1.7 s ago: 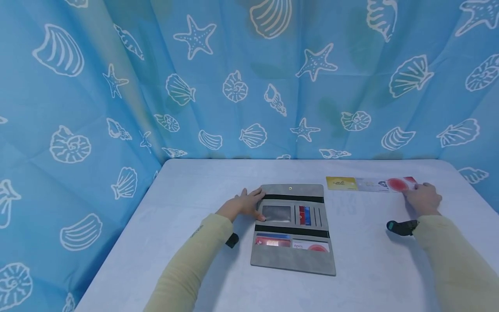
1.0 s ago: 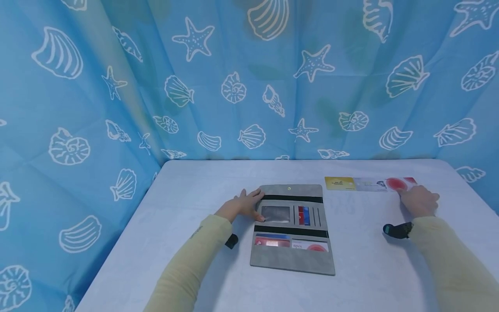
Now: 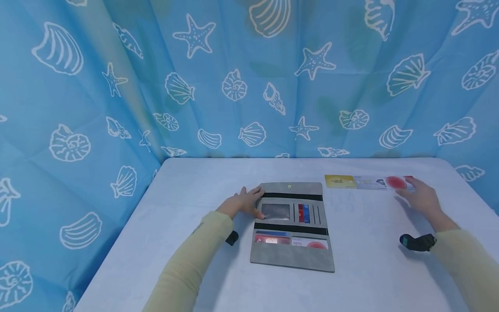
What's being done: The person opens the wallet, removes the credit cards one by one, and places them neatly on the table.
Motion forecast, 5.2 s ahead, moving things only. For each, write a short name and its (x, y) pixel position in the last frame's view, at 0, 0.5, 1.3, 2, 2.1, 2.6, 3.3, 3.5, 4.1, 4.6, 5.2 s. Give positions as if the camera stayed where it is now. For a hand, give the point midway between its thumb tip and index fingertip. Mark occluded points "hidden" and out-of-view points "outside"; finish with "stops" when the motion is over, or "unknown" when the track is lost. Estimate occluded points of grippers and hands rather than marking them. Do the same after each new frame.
blue VIP card: (307, 214) (307, 214) (307, 214) (307, 212) (307, 212) (308, 212) (316, 213) (325, 213) (348, 203) (345, 200) (344, 197)
right hand: (399, 183) (369, 180) (323, 200) (304, 210) (304, 210) (307, 207) (326, 207) (336, 206) (359, 197) (358, 195) (354, 194)

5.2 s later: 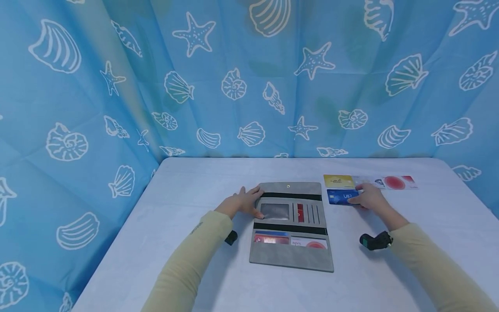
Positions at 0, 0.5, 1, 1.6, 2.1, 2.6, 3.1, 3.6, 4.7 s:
right hand: (353, 194) (348, 193) (348, 193) (347, 194) (347, 192) (335, 196) (316, 202) (301, 211) (311, 207)

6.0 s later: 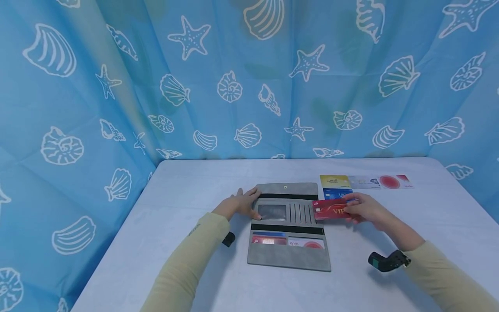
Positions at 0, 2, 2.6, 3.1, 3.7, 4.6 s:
dark red VIP card: (331, 209) (372, 196) stops
right hand: (343, 203) (385, 190) (379, 194) (377, 195) (375, 197) (378, 192)

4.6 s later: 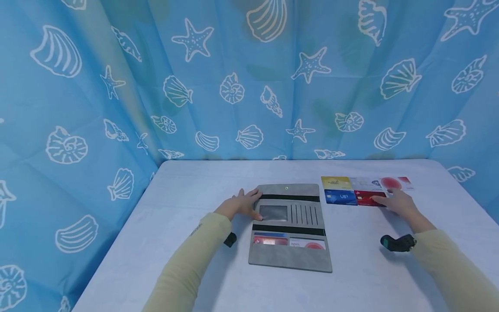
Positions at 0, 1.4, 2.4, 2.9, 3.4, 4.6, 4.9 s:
right hand: (379, 193) (325, 241) (321, 243) (322, 243) (322, 237) (321, 231) (322, 227)

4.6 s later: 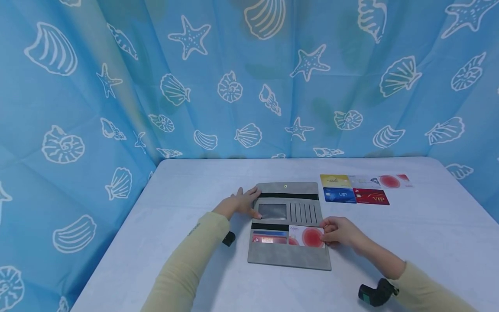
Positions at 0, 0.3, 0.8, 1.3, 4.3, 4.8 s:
white card with red circle: (306, 237) (308, 234) (313, 229) (326, 217) hidden hidden
right hand: (320, 230) (320, 226) (324, 218) (337, 205) unknown

